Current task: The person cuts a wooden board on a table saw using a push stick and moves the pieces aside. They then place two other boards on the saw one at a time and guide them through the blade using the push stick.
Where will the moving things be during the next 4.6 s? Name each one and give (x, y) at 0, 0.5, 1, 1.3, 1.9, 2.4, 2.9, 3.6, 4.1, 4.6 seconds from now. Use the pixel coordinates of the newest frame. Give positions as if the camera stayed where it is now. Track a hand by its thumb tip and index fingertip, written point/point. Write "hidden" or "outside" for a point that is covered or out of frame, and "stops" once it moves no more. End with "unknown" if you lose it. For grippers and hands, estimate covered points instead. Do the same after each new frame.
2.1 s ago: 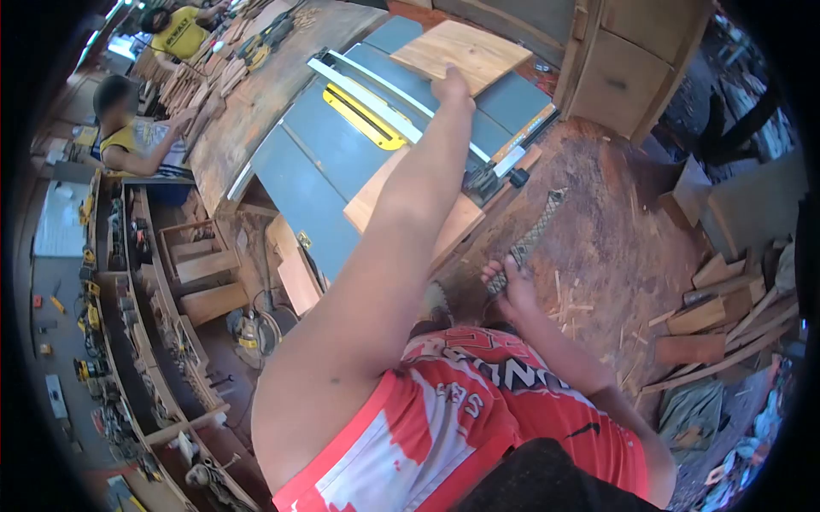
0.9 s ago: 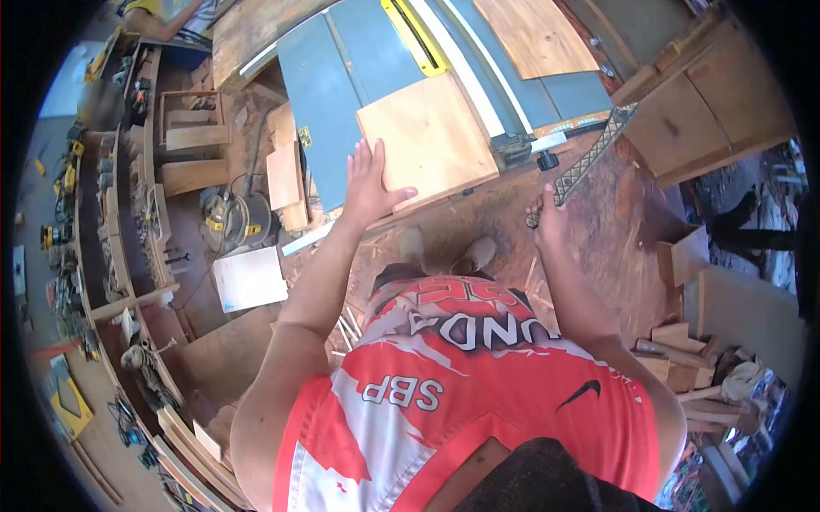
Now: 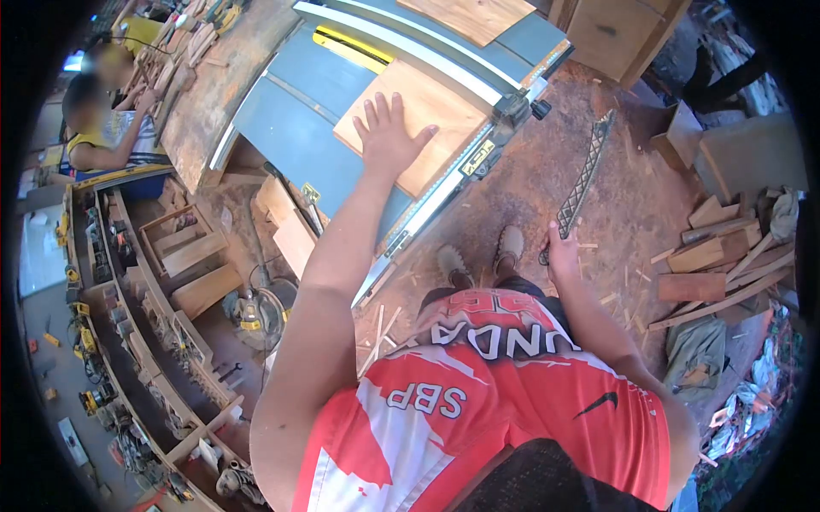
black lattice push stick: (582, 182) (572, 154) (548, 167) (490, 183) (485, 189) (536, 213) (511, 183) (531, 149) (519, 147) (517, 158)
pale square wooden board: (410, 125) (414, 125) (410, 126) (414, 129) (401, 130) (384, 134) (343, 98) (349, 94) (349, 95) hidden
left hand: (434, 126)/(393, 91) (435, 135)/(399, 99) (400, 165)/(349, 142) (403, 187)/(357, 147) (412, 185)/(355, 144) (422, 181)/(383, 125) (371, 122)/(338, 80) (355, 123)/(320, 104) (357, 123)/(325, 102) unknown
right hand: (550, 217)/(553, 225) (554, 188)/(555, 199) (525, 200)/(528, 201) (457, 203)/(459, 200) (451, 195)/(448, 190) (503, 229)/(502, 226) (486, 202)/(484, 202) (514, 140)/(516, 144) (484, 164)/(491, 166) (475, 182)/(478, 176)

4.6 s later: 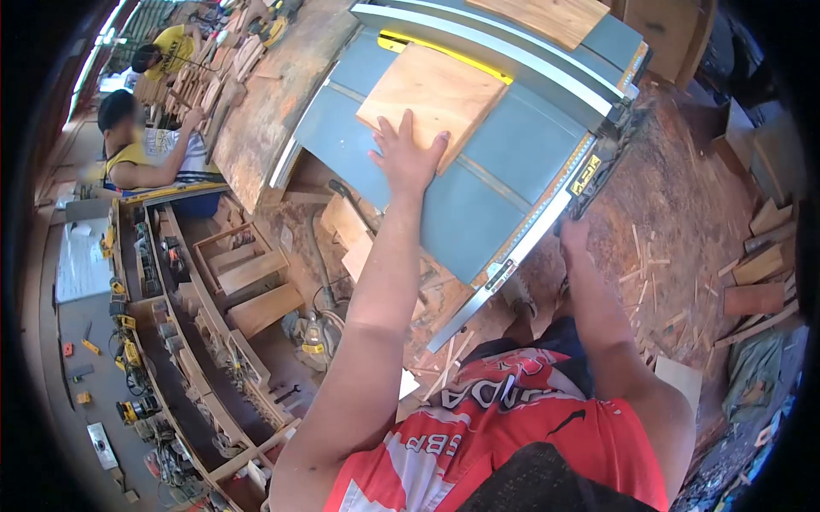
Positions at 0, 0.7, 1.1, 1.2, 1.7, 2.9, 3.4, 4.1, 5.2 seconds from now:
black lattice push stick: (607, 173) (637, 161) (604, 168) (611, 163) (674, 184) (444, 21) (672, 225) (586, 208) (683, 229)
pale square wooden board: hidden hidden hidden (430, 103) (472, 144) (498, 173) (517, 153) (527, 154) (513, 146)
right hand: (566, 200)/(568, 194) (579, 190)/(587, 176) (567, 202)/(572, 191) (575, 197)/(577, 183) (671, 230)/(675, 226) (521, 38)/(507, 16) (643, 281)/(645, 286) (559, 229)/(560, 226) (684, 290)/(688, 281)

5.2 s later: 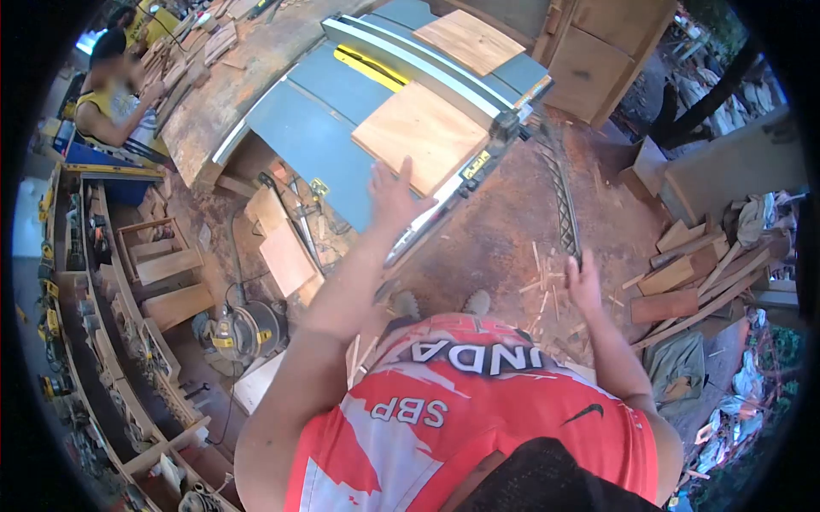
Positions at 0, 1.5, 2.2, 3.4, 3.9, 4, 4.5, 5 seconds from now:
black lattice push stick: (562, 205) (507, 128) (495, 119) (485, 104) (463, 96) (458, 94) (446, 87) (436, 81)
pale square wooden board: (420, 136) (398, 121) (389, 115) (383, 103) (364, 95) (359, 95) (350, 91) (343, 86)
left hand: (433, 196)/(404, 155) (405, 173)/(363, 138) (395, 164)/(355, 131) (377, 150)/(341, 120) (370, 145)/(337, 115) (367, 143)/(334, 114) (363, 137)/(327, 108) (356, 132)/(321, 105)
right hand: (568, 254)/(571, 246) (582, 162)/(549, 132) (561, 149)/(536, 121) (550, 133)/(517, 106) (538, 125)/(506, 102) (535, 124)/(502, 101) (516, 116)/(493, 93) (498, 108)/(477, 85)

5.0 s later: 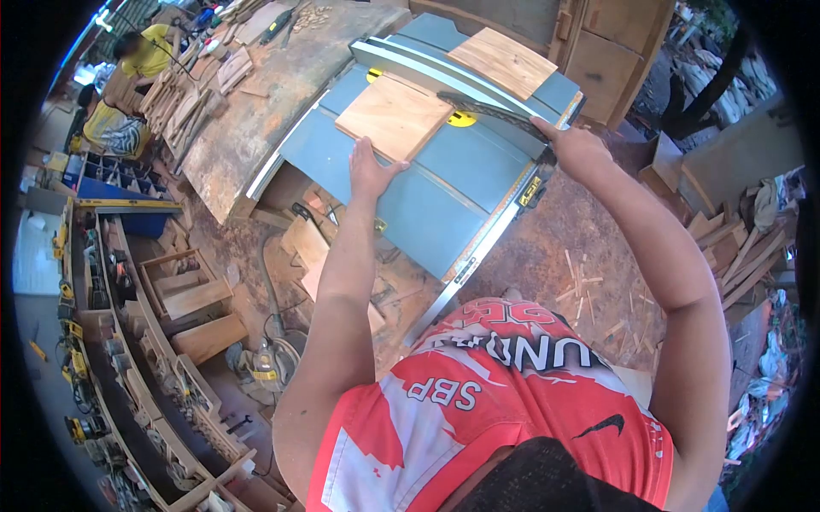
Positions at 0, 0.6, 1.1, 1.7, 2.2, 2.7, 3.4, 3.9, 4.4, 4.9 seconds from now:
black lattice push stick: (495, 113) (483, 108) (473, 101) (451, 87) (425, 73) (362, 47) (562, 124) (604, 196) (598, 188) (579, 172)
pale square wooden board: (395, 116) (385, 115) (376, 111) (373, 109) (369, 104) (354, 111) (457, 192) (485, 168) (498, 165) (479, 155)
thin wooden offcut strip: hidden hidden hidden (390, 77) (361, 67) (329, 56) (311, 50) stops
right hand: (557, 140)/(535, 116) (552, 138)/(528, 112) (540, 125)/(515, 102) (515, 102)/(486, 84) (477, 78)/(456, 69) (396, 46)/(375, 37) (586, 209)/(593, 179) (651, 250)/(644, 217) (650, 230)/(630, 201) (642, 216)/(615, 184)

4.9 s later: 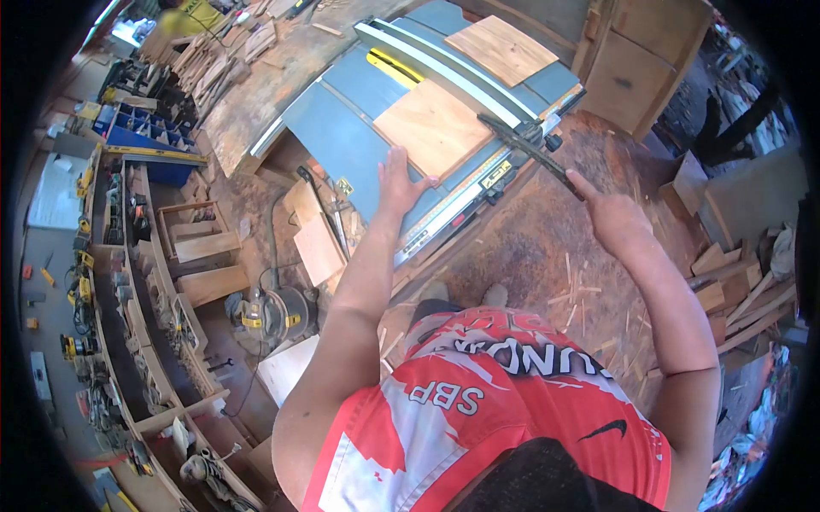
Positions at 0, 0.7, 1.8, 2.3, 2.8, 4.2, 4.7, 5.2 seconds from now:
black lattice push stick: (530, 151) (518, 140) (485, 112) (470, 102) (462, 94) (441, 77) (433, 72) (402, 55)
pale square wooden board: (433, 129) (415, 122) (396, 108) (383, 102) (373, 97) (361, 84) (350, 80) (361, 82)
thin wooden offcut strip: hidden hidden hidden hidden hidden hidden (391, 59) (368, 46)
right hand: (603, 208)/(574, 169) (585, 191)/(565, 153) (556, 152)/(530, 119) (544, 132)/(515, 105) (532, 118)/(502, 95) (499, 97)/(479, 79) (497, 88)/(467, 68) (454, 60)/(431, 49)

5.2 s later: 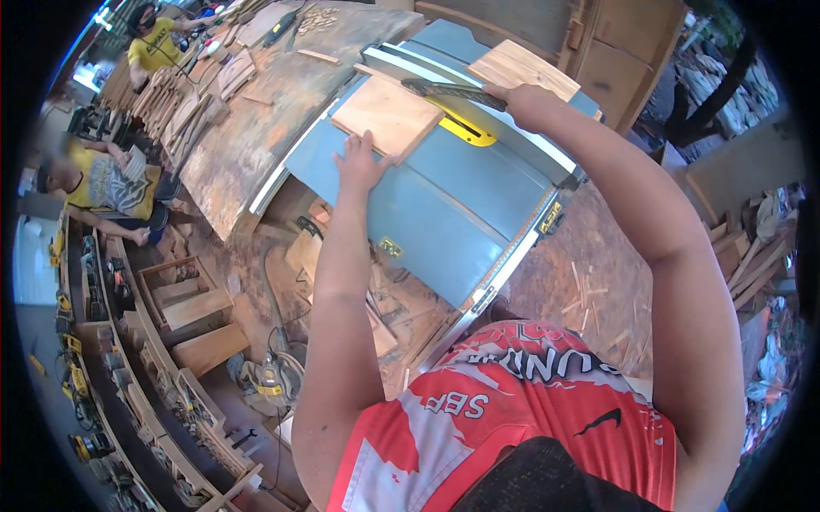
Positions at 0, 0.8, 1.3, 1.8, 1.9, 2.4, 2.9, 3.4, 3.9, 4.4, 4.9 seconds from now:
black lattice push stick: (455, 91) (480, 19) (613, 237) (624, 218) (626, 218) (621, 209) (612, 202) (588, 185) (567, 170) (557, 160) (547, 153)
pale square wooden board: (387, 119) (430, 190) (499, 183) (535, 195) (536, 196) (529, 187) (513, 175) (488, 165) (467, 152) (455, 145) (447, 141)
thin wooden offcut strip: (378, 74) (319, 55) stops
left hand: (395, 153)/(364, 127) (446, 248)/(410, 210) (517, 238)/(480, 198) (517, 235)/(481, 206) (514, 234)/(481, 209) (499, 223)/(470, 200) (487, 214)/(453, 187) (477, 207)/(446, 183) (464, 197)/(432, 171) (453, 189)/(420, 163) (448, 184)/(414, 160)
right hand: (519, 102)/(487, 86) (525, 60)/(509, 19) (655, 287)/(652, 252) (666, 255)/(650, 229) (669, 252)/(650, 225) (666, 241)/(642, 214) (658, 230)/(633, 204) (644, 222)/(621, 193) (626, 208)/(608, 177) (617, 197)/(596, 166) (609, 192)/(588, 162)

